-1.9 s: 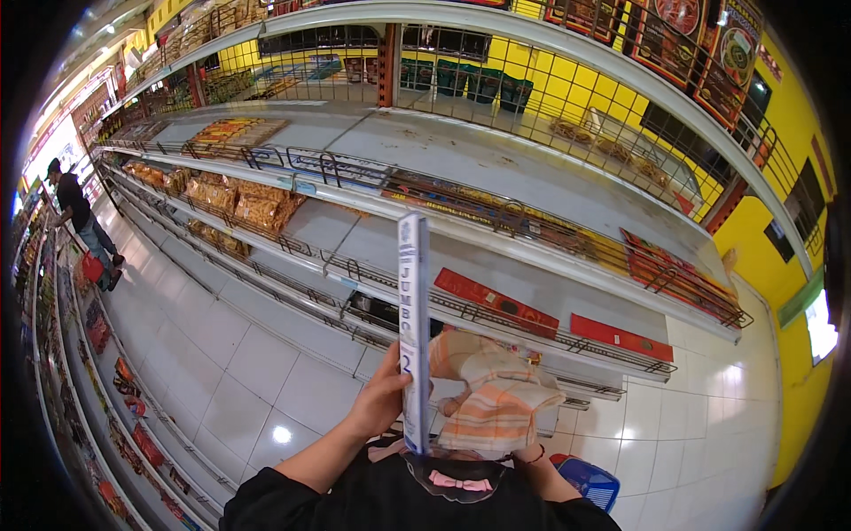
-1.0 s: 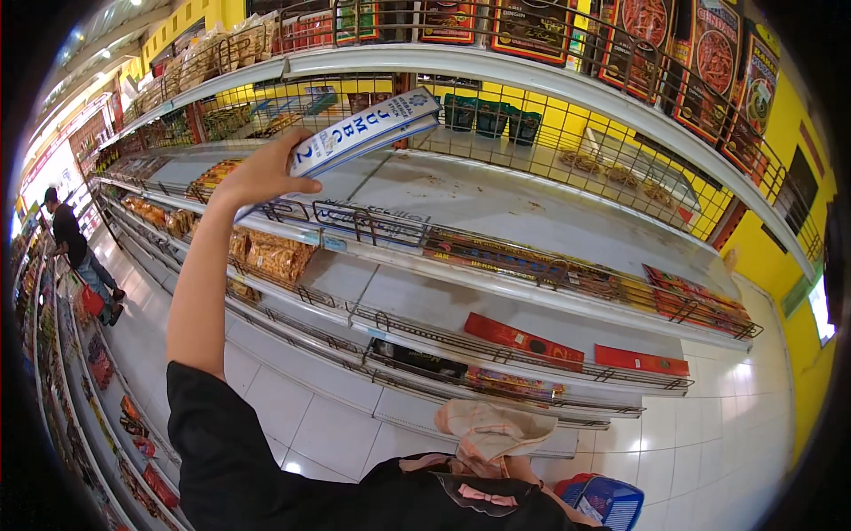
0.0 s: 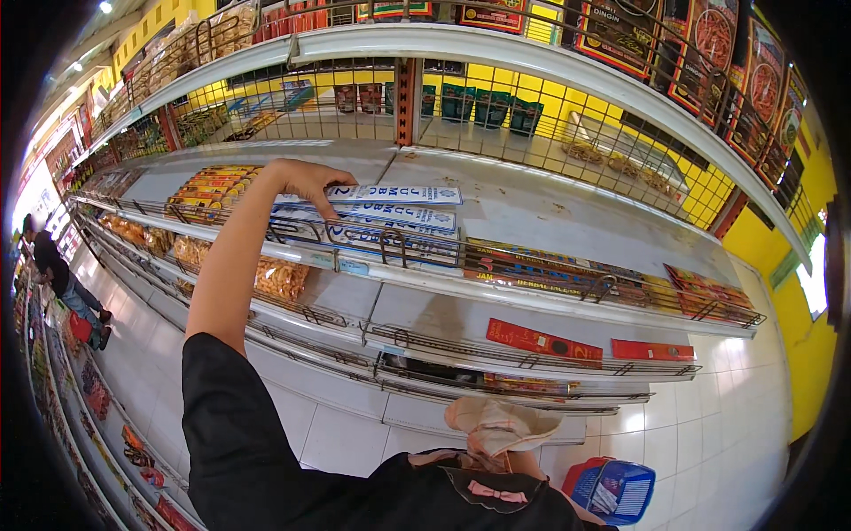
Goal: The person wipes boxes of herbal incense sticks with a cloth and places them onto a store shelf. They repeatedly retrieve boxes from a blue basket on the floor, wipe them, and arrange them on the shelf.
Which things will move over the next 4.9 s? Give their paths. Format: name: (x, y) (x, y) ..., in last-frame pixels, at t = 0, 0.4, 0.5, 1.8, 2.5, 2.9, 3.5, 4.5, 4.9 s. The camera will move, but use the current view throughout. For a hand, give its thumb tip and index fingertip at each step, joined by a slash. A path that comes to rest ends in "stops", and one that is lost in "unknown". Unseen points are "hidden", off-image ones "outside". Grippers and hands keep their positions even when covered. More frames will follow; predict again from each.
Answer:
orange and white plaid cloth: (501, 425) (502, 425) (502, 425) (497, 431) (494, 437) (491, 439) (488, 440) (613, 482) (602, 483)
left hand: (330, 226)/(355, 190) (332, 226)/(354, 190) (331, 226)/(355, 191) (338, 223)/(365, 194) (346, 219)/(365, 195) (352, 210)/(365, 193) (343, 191)/(356, 164) (581, 471)/(595, 441) (583, 487)/(594, 470)
right hand: (488, 438)/(483, 422) (488, 438)/(483, 421) (487, 439)/(482, 421) (481, 448)/(481, 432) (481, 447)/(473, 439) (469, 454)/(466, 445) (465, 458)/(463, 447) (621, 480)/(615, 471) (610, 494)/(602, 488)

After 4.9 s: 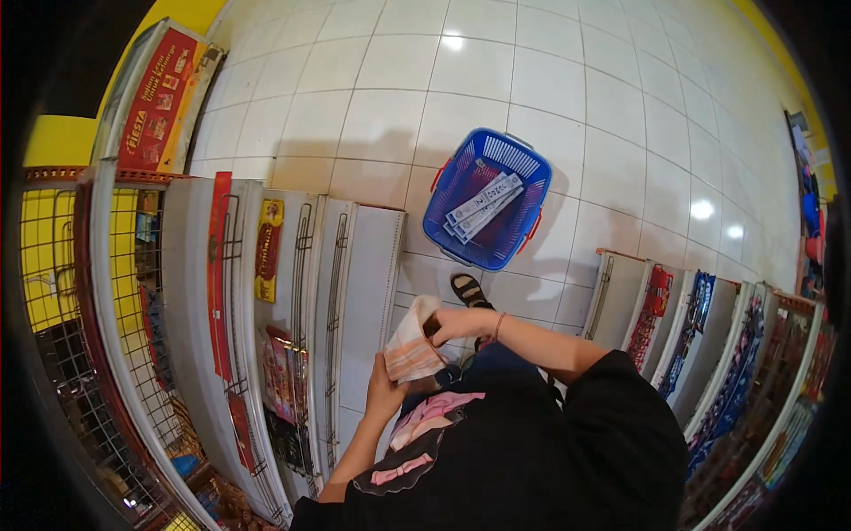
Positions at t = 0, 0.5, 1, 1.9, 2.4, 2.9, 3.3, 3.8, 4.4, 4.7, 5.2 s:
orange and white plaid cloth: (415, 345) (401, 382) (418, 385) (413, 370) (353, 338) (315, 427) (342, 493) (338, 511) (294, 508) (302, 517) (322, 528)
bunch of white and blue Jumbo incense boxes: (484, 207) (484, 207) (482, 207) (485, 190) (377, 293) (277, 471) (278, 497) (277, 516) outside outside outside
left hand: (408, 381)/(391, 353) (406, 403)/(386, 381) (423, 404)/(406, 388) (420, 392)/(389, 375) (363, 370)/(363, 345) (320, 474)/(325, 445) (319, 506)/(315, 474) (328, 527)/(311, 489) outside/(297, 513) outside/(302, 527) outside
right hand: (432, 348)/(423, 346) (483, 225)/(487, 230) (476, 209)/(501, 223) (481, 202)/(490, 193) (400, 327)/(389, 290) (318, 479)/(297, 455) (304, 496)/(293, 478) (286, 492)/(281, 482) (281, 510)/(266, 496) (274, 518)/(265, 501) outside/(324, 526)

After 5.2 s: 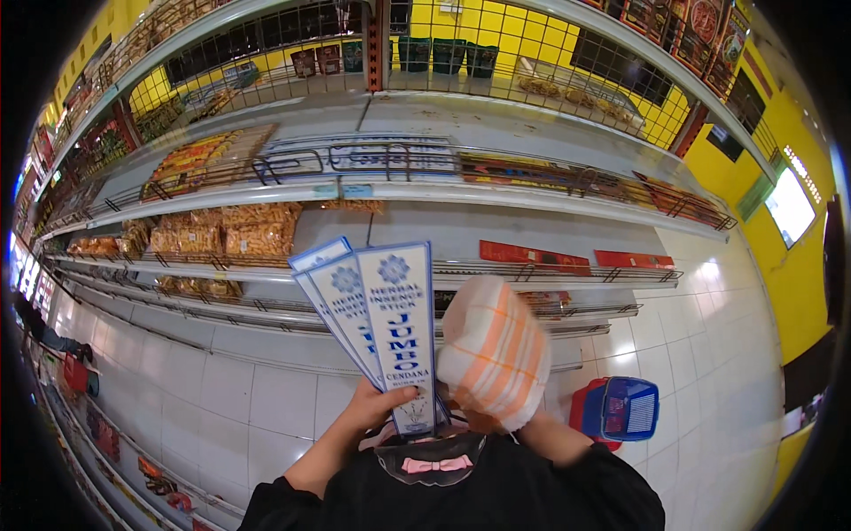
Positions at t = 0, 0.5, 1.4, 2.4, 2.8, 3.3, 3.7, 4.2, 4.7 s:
orange and white plaid cloth: (495, 352) (489, 376) (555, 348) (530, 330) (581, 321) (533, 334) (504, 361) (512, 360) (495, 382)
bunch of white and blue Jumbo incense boxes: (383, 332) (413, 337) (485, 313) (448, 301) (467, 313) (458, 308) (428, 291) (411, 294) (404, 290)
white and blue Jumbo incense box: hidden hidden (518, 318) (500, 300) (519, 319) (503, 304) (487, 307) (484, 303) (445, 301)
left hand: (413, 393)/(418, 366) (422, 386)/(427, 363) (494, 373)/(492, 342) (456, 365)/(457, 334) (468, 375)/(471, 350) (471, 366)/(471, 345) (450, 347)/(448, 328) (444, 352)/(448, 323) (429, 341)/(430, 319)
right hand: (469, 379)/(464, 352) (450, 369)/(444, 338) (542, 339)/(535, 316) (508, 298)/(513, 270) (551, 225)/(555, 205) (516, 298)/(516, 278) (481, 360)/(480, 335) (495, 351)/(494, 328) (463, 380)/(459, 357)

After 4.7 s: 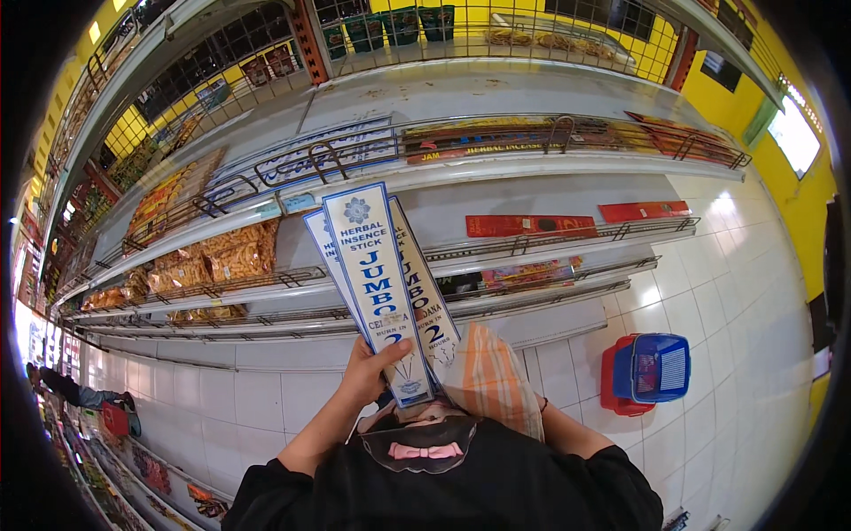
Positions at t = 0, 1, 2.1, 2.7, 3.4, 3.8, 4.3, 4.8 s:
orange and white plaid cloth: (492, 380) (493, 359) (616, 289) (535, 328) (487, 355) (484, 374) (505, 316) (425, 258)
bunch of white and blue Jumbo incense boxes: (375, 295) (405, 315) (396, 339) (451, 354) (366, 304) (319, 288) (279, 307) (256, 319)
white and blue Jumbo incense box: (423, 299) (521, 237) (501, 274) (516, 259) (410, 284) (393, 327) (366, 343) (346, 332)
left hand: (409, 347)/(410, 320) (430, 371)/(433, 339) (411, 386)/(409, 366) (435, 393)/(437, 369) (423, 379)/(421, 335) (378, 349)/(374, 307) (340, 360)/(327, 308) (322, 364)/(316, 317)
right hand: (456, 381)/(448, 356) (456, 373)/(451, 354) (599, 285)/(596, 272) (495, 309)/(494, 295) (469, 367)/(462, 353) (468, 380)/(463, 366) (487, 310)/(491, 302) (417, 226)/(427, 214)

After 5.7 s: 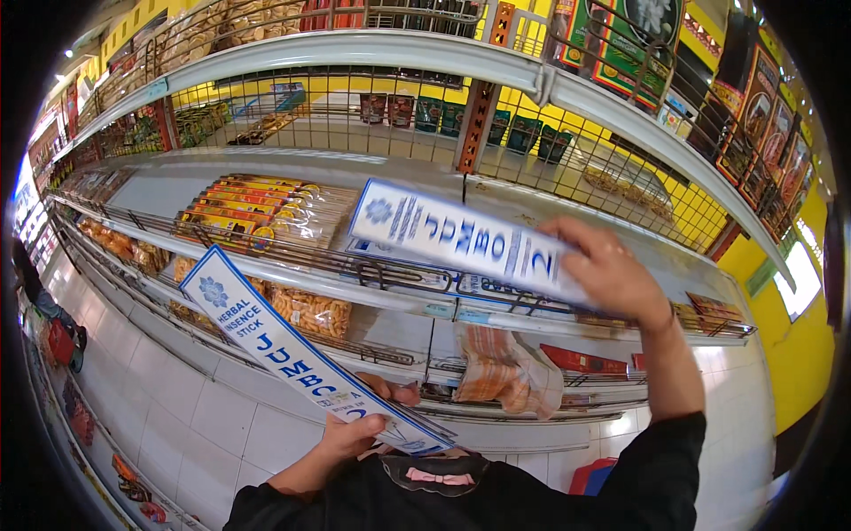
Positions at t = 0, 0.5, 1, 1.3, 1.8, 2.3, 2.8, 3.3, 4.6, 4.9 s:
orange and white plaid cloth: (508, 369) (508, 369) (508, 369) (508, 369) (508, 369) (495, 360) (578, 424) (568, 447) (609, 432) (586, 451)
bunch of white and blue Jumbo incense boxes: (303, 361) (291, 355) (296, 351) (301, 359) (324, 367) (411, 388) (480, 389) (531, 406) (563, 425) (562, 419)
white and blue Jumbo incense box: (472, 247) (459, 220) (457, 227) (451, 227) (457, 223) stops
left hand: (382, 425)/(385, 393) (353, 410)/(355, 378) (349, 407)/(351, 377) (355, 411)/(356, 381) (379, 420)/(376, 391) (430, 448)/(449, 413) (500, 447)/(497, 424) (537, 463)/(534, 437) (541, 480)/(537, 456) (540, 477)/(534, 455)
right hand: (563, 259)/(543, 237) (498, 216)/(487, 215) (488, 239)/(480, 222) (487, 244)/(477, 226) (528, 409)/(522, 389) (526, 381)/(534, 365) (595, 441)/(598, 415) (563, 469)/(569, 426) (622, 414)/(620, 396) (591, 433)/(595, 411)

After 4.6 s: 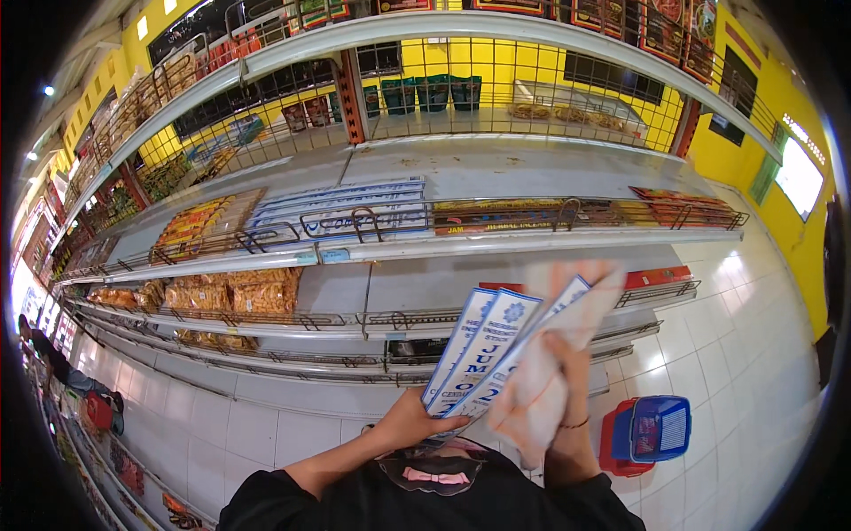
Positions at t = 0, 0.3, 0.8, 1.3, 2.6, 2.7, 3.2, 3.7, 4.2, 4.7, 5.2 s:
orange and white plaid cloth: (548, 361) (523, 387) (504, 382) (430, 420) (524, 376) (535, 350) (529, 333) (571, 346) (593, 323) (562, 364) (547, 351)
bunch of white and blue Jumbo incense boxes: (485, 358) (482, 351) (425, 340) (349, 328) (382, 351) (416, 349) (447, 363) (446, 363) (454, 358) (433, 342) (450, 346)
left hand: (466, 423)/(464, 397) (465, 420)/(462, 396) (448, 408)/(442, 388) (397, 388)/(386, 363) (395, 385)/(405, 371) (428, 396)/(430, 382) (464, 421)/(459, 394) (464, 425)/(460, 399) (469, 423)/(466, 397) (459, 406)/(452, 384) (471, 411)/(469, 389)
right hand: (551, 336)/(552, 316) (517, 364)/(525, 338) (491, 368)/(492, 346) (423, 448)/(419, 428) (521, 357)/(516, 344) (553, 325)/(547, 306) (515, 314)/(519, 283) (595, 293)/(594, 267) (614, 281)/(609, 263) (585, 316)/(572, 301) (597, 321)/(564, 299)

